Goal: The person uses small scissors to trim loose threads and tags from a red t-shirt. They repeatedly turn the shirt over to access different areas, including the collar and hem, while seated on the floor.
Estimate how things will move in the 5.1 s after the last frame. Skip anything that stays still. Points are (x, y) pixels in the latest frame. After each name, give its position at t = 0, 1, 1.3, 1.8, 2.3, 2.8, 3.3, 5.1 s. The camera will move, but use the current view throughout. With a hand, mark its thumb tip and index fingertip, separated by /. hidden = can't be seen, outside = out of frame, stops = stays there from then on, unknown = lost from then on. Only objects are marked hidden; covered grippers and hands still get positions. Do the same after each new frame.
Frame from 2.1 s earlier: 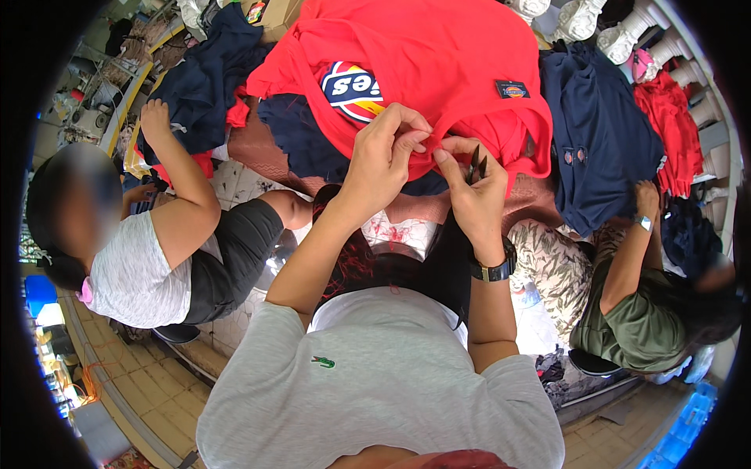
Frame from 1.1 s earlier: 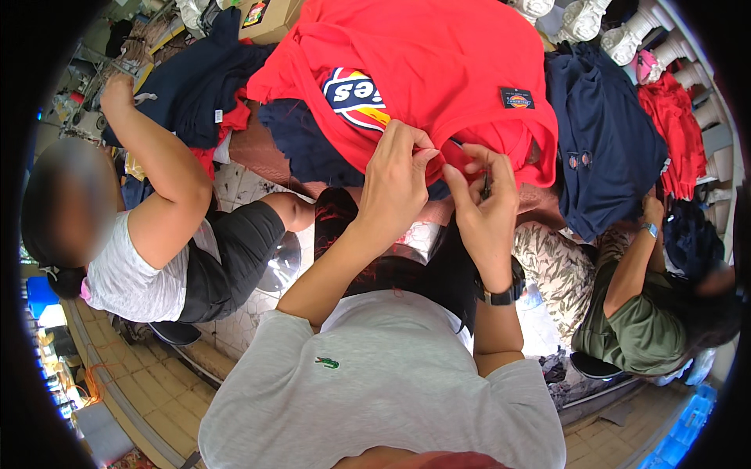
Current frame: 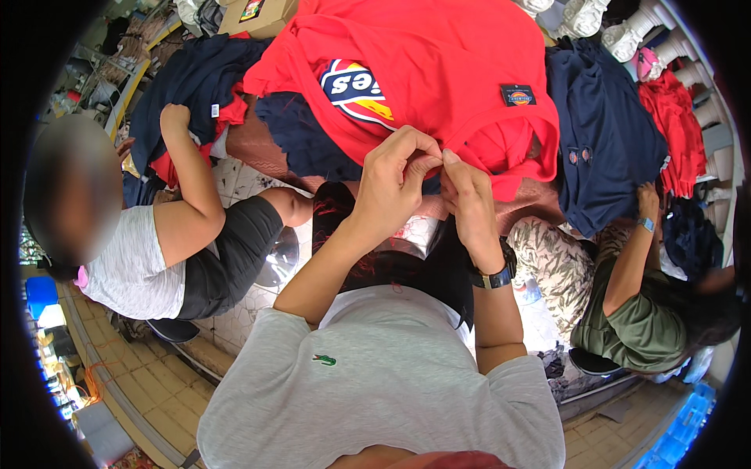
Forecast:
small black thread scissors: (447, 174) (502, 154) (492, 164) (488, 168) (463, 188) (450, 180) (492, 157) (453, 180)
left hand: (431, 154)/(431, 155) (427, 250)/(429, 243) (448, 160)/(437, 144) (440, 152)/(437, 150) (433, 149)/(432, 153) (437, 156)/(433, 160) (431, 181)/(428, 180) (437, 154)/(432, 155)
right hand: (449, 154)/(445, 191) (470, 142)/(461, 153) (464, 146)/(453, 154) (461, 148)/(453, 155) (469, 162)/(445, 187) (451, 158)/(449, 191) (461, 138)/(460, 163) (457, 167)/(450, 192)

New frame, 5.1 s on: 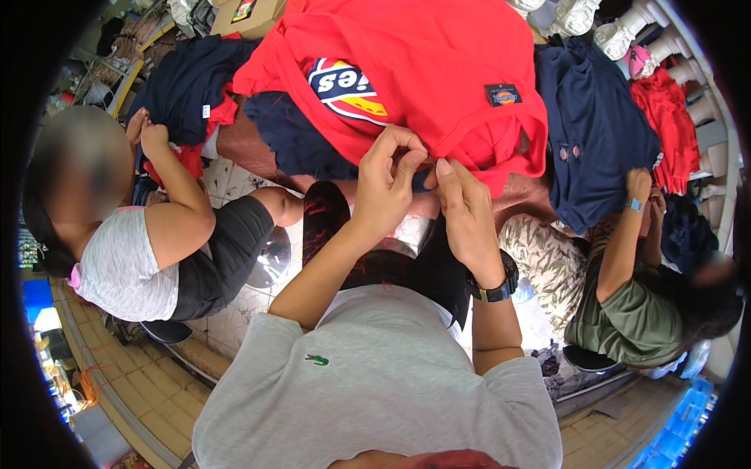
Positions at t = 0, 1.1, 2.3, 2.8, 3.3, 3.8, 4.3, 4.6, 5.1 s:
red t-shirt with logo: (407, 76) (409, 65) (422, 64) stops
small black thread scissors: (440, 176) (502, 167) (531, 127) (534, 145) (493, 88) (520, 125) (528, 128) (527, 132) (526, 143)
left hand: (423, 150)/(419, 151) (416, 171)/(403, 117) (468, 95)/(474, 78) (434, 65)/(424, 35) (444, 66)/(440, 27) (439, 41)/(438, 43) (398, 75)/(394, 66) (443, 90)/(437, 69) (448, 82)/(447, 73)
right hand: (443, 162)/(437, 188) (464, 140)/(479, 164) (498, 103)/(497, 103) (499, 109)/(511, 109) (467, 61)/(472, 60) (484, 103)/(503, 88) (490, 104)/(499, 94) (492, 109)/(500, 99) (494, 117)/(504, 111)

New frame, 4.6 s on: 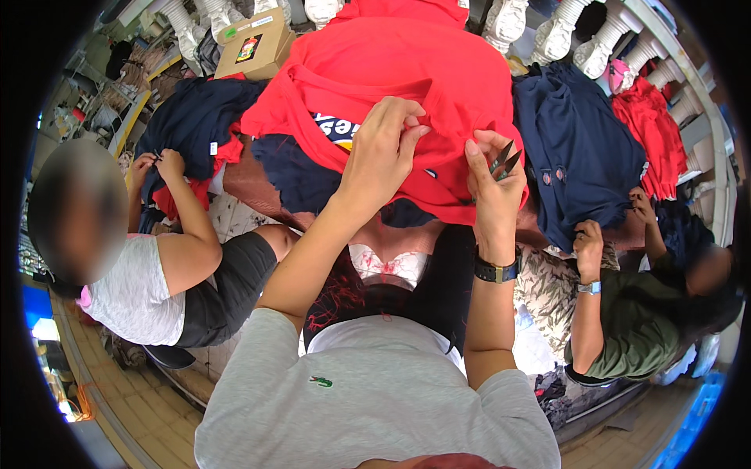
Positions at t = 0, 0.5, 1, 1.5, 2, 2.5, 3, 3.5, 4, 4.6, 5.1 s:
small black thread scissors: (502, 163) (503, 173) (423, 166) (425, 156) (486, 170) (499, 185) (498, 174) (503, 178) (504, 167) (502, 170) (458, 192)
left hand: (425, 132)/(419, 114) (430, 124)/(428, 116) (409, 140)/(412, 142) (411, 145)/(409, 149) (351, 78)/(348, 71) (343, 150)/(347, 155) (420, 172)/(413, 156) (449, 162)/(453, 146) (444, 146)/(451, 139) (443, 159)/(449, 143) (440, 149)/(433, 150)
right hand: (469, 145)/(477, 135) (472, 153)/(481, 146) (435, 153)/(408, 175) (433, 139)/(420, 174) (463, 152)/(466, 172) (472, 168)/(468, 171) (464, 160)/(481, 148) (469, 163)/(476, 150) (467, 150)/(482, 144) (466, 153)/(480, 145) (471, 165)/(439, 190)

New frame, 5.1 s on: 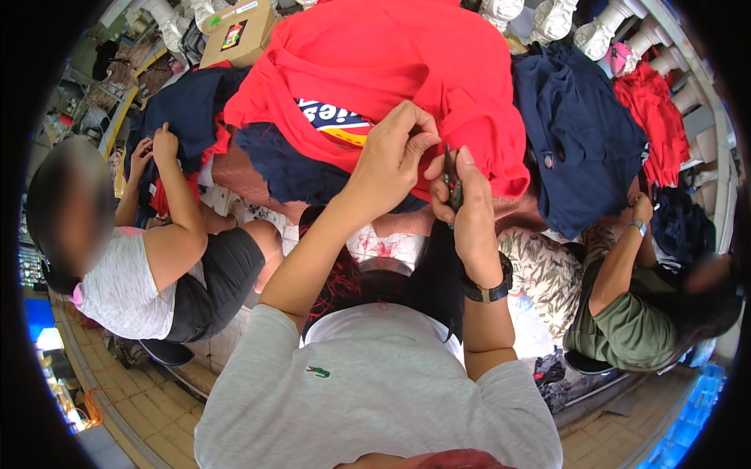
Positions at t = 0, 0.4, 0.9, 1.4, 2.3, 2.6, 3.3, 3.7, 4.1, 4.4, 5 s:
small black thread scissors: (452, 179) (440, 172) (441, 170) (479, 161) (439, 170) (431, 150) (493, 155) (497, 148) (505, 172) (476, 166) (496, 150)
left hand: (431, 132)/(424, 134) (421, 136)/(419, 137) (425, 139)/(424, 140) (410, 126)/(410, 130) (410, 132)/(408, 130) (413, 138)/(412, 135) (405, 121)/(411, 99) (398, 99)/(404, 80) (399, 119)/(414, 94) (407, 127)/(429, 97) (388, 113)/(392, 85)
right hand: (466, 150)/(431, 177) (452, 153)/(426, 179) (445, 142)/(436, 178) (446, 139)/(452, 155) (449, 155)/(427, 177) (437, 139)/(424, 174) (448, 144)/(460, 122) (450, 137)/(457, 118) (457, 142)/(473, 128) (431, 135)/(439, 132) (463, 131)/(464, 111)

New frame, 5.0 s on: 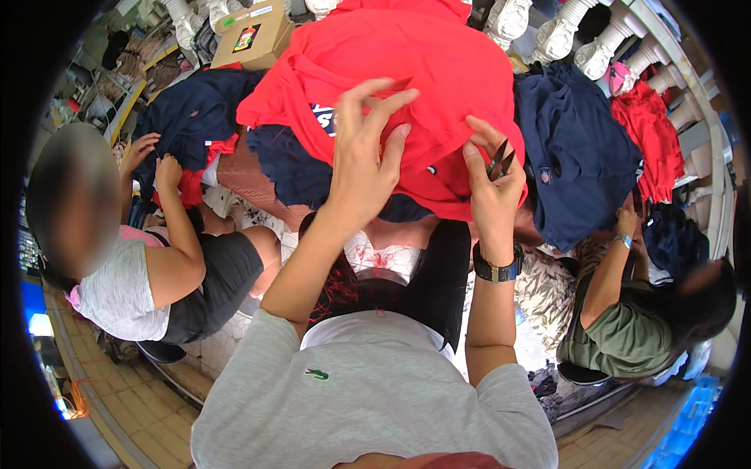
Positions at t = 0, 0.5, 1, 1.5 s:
small black thread scissors: (499, 163) (503, 178) (490, 150) (493, 149)
left hand: (400, 124)/(407, 98) (420, 145)/(422, 133) (393, 120)/(400, 106) (405, 133)/(435, 123)
right hand: (469, 145)/(471, 126) (472, 146)/(476, 129) (461, 134)/(452, 132) (461, 137)/(454, 133)

